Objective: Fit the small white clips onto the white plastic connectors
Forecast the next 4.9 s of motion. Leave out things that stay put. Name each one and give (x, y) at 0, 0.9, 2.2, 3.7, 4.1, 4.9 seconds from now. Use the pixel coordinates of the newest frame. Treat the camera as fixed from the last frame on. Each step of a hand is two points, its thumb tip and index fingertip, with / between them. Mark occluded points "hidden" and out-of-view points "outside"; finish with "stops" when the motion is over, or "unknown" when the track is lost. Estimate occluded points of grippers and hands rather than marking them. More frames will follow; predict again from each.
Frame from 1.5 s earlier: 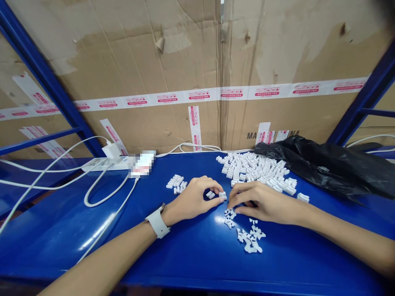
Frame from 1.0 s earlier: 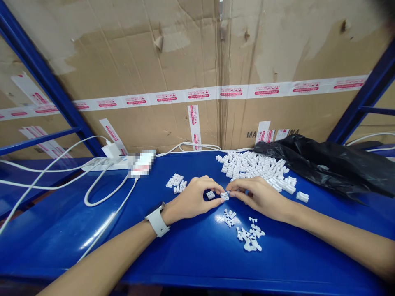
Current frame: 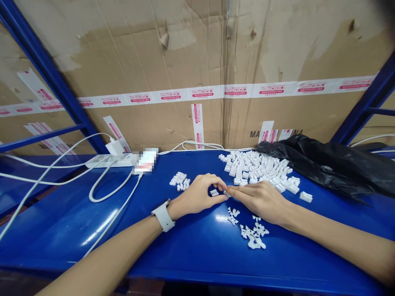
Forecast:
white plastic connector: (214, 192) (214, 192) (222, 188) (228, 194) stops
left hand: (228, 199)/(228, 192) (228, 199)/(228, 193) (220, 189)/(228, 185) (229, 197)/(231, 194) stops
right hand: (240, 192)/(227, 192) (235, 196)/(228, 197) (240, 217)/(236, 213) (232, 191)/(226, 193) (232, 190)/(226, 193) (234, 202)/(230, 200)

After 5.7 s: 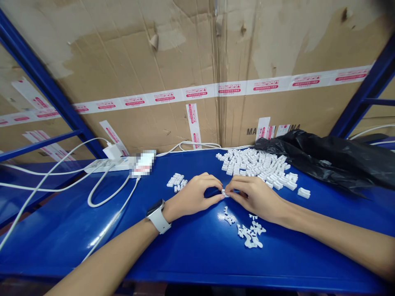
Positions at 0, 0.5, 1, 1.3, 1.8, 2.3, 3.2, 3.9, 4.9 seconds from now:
white plastic connector: hidden hidden hidden hidden hidden hidden (223, 189) (239, 184) (227, 199)
left hand: (224, 197)/(226, 194) (225, 196)/(224, 194) (225, 197)/(220, 195) (226, 196)/(222, 195) (226, 197)/(221, 195) (225, 197)/(221, 195) (184, 162)/(180, 167) (195, 181)/(191, 181) (232, 206)/(232, 181)
right hand: (229, 193)/(226, 195) (231, 191)/(228, 194) (228, 192)/(228, 194) (228, 192)/(228, 193) (230, 191)/(230, 194) (231, 196)/(231, 200) (233, 201)/(231, 204) (236, 184)/(236, 186) (228, 196)/(227, 197)

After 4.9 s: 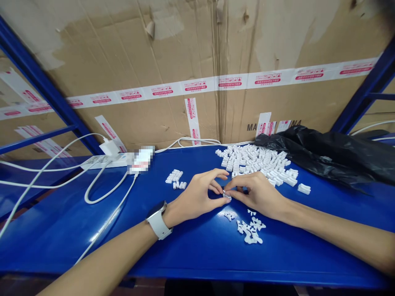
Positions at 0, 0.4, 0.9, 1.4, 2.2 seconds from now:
small white clip: hidden (252, 214) (253, 214) (240, 200) hidden
left hand: (231, 203)/(231, 177) (230, 202)/(232, 181) (225, 195)/(229, 188) (223, 195)/(233, 193) (228, 199)/(232, 190)
right hand: (228, 192)/(226, 194) (233, 195)/(228, 202) (246, 211)/(244, 208) (242, 197)/(244, 202) (231, 192)/(228, 194)

